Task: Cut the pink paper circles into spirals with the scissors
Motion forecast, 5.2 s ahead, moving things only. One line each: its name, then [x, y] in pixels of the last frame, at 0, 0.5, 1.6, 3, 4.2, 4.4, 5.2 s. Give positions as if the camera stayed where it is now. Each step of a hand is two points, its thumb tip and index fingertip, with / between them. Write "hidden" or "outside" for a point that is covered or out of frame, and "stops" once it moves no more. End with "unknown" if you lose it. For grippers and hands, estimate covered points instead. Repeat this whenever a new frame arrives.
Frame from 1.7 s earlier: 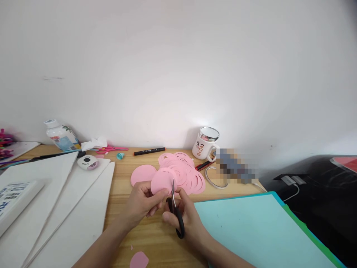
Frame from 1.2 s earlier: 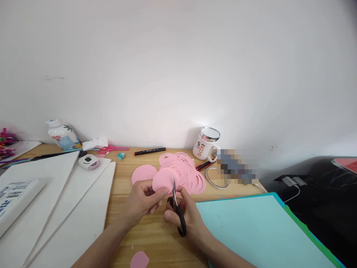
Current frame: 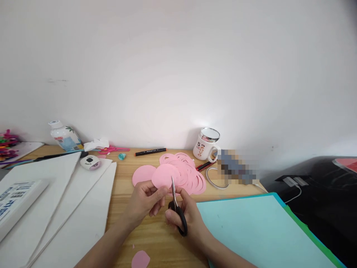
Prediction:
left hand: [170, 187]/[162, 203] [172, 191]/[165, 207] [170, 191]/[162, 203] [168, 191]/[161, 201] [169, 194]/[164, 201] [169, 193]/[164, 201] [166, 189]/[158, 197]
right hand: [163, 212]/[169, 197] [164, 218]/[171, 197] [162, 221]/[170, 196] [165, 216]/[169, 201] [164, 215]/[169, 199] [165, 215]/[170, 200] [165, 211]/[171, 198]

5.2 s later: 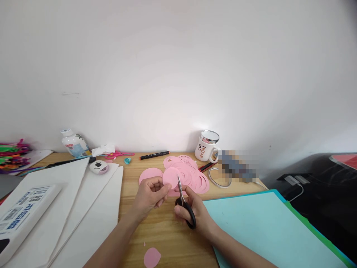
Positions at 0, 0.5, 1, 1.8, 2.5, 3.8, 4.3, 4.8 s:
left hand: [173, 187]/[166, 195] [175, 186]/[174, 195] [176, 189]/[173, 199] [173, 184]/[168, 199] [174, 186]/[171, 200] [178, 187]/[176, 201] [178, 188]/[173, 204] [176, 186]/[171, 201]
right hand: [174, 207]/[178, 196] [173, 209]/[176, 199] stops

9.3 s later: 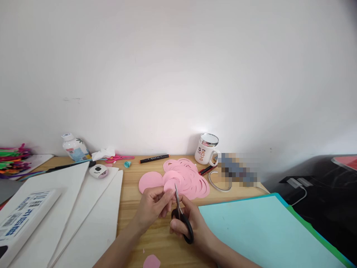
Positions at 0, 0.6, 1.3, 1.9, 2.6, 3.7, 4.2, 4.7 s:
black-handled scissors: [179, 214] [181, 212] [180, 212] [185, 206] [179, 210] [184, 171] [181, 203] outside
pink paper circle: [171, 186] [172, 188] [172, 188] [172, 190] [169, 196] [178, 179] [181, 181] hidden
left hand: [174, 190]/[173, 204] [176, 195]/[173, 207] [174, 191]/[171, 206] [173, 193]/[167, 210] [157, 189]/[156, 181] stops
right hand: [170, 223]/[173, 209] [172, 220]/[175, 208] [171, 219]/[174, 206] [175, 206]/[176, 202] [177, 207]/[174, 203] [185, 171]/[180, 167] unknown

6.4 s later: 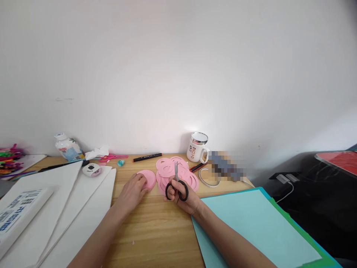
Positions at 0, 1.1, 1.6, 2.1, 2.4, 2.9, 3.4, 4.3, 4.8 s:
black-handled scissors: [177, 183] hidden hidden hidden [175, 186] [172, 194] [167, 205] [163, 211] [162, 211]
pink paper circle: [146, 179] [146, 180] [146, 180] [141, 166] [151, 172] [150, 175] [141, 172] [147, 185] [147, 185]
left hand: [146, 188]/[147, 188] [148, 187]/[146, 186] [142, 184]/[147, 183] [137, 173]/[139, 173] [149, 173]/[149, 176] [154, 179]/[152, 192] [144, 174]/[142, 186] unknown

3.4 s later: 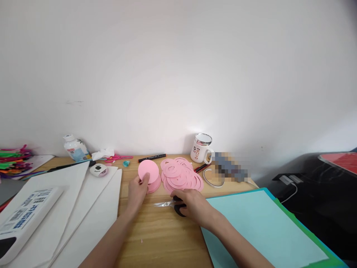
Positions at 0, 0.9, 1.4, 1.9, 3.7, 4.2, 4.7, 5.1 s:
black-handled scissors: [173, 205] [170, 210] [169, 210] [168, 211] [174, 207] stops
pink paper circle: [148, 172] [154, 185] stops
black strap with mount: [67, 165] [68, 164] [68, 164] [77, 156] hidden hidden outside hidden
light blue paper sheet: [257, 230] [257, 230] [257, 230] [257, 230] [257, 230] [257, 230] [257, 230] [244, 222]
right hand: [185, 209]/[172, 201] [182, 208]/[178, 207] [175, 208]/[174, 211] [170, 207]/[168, 206] unknown

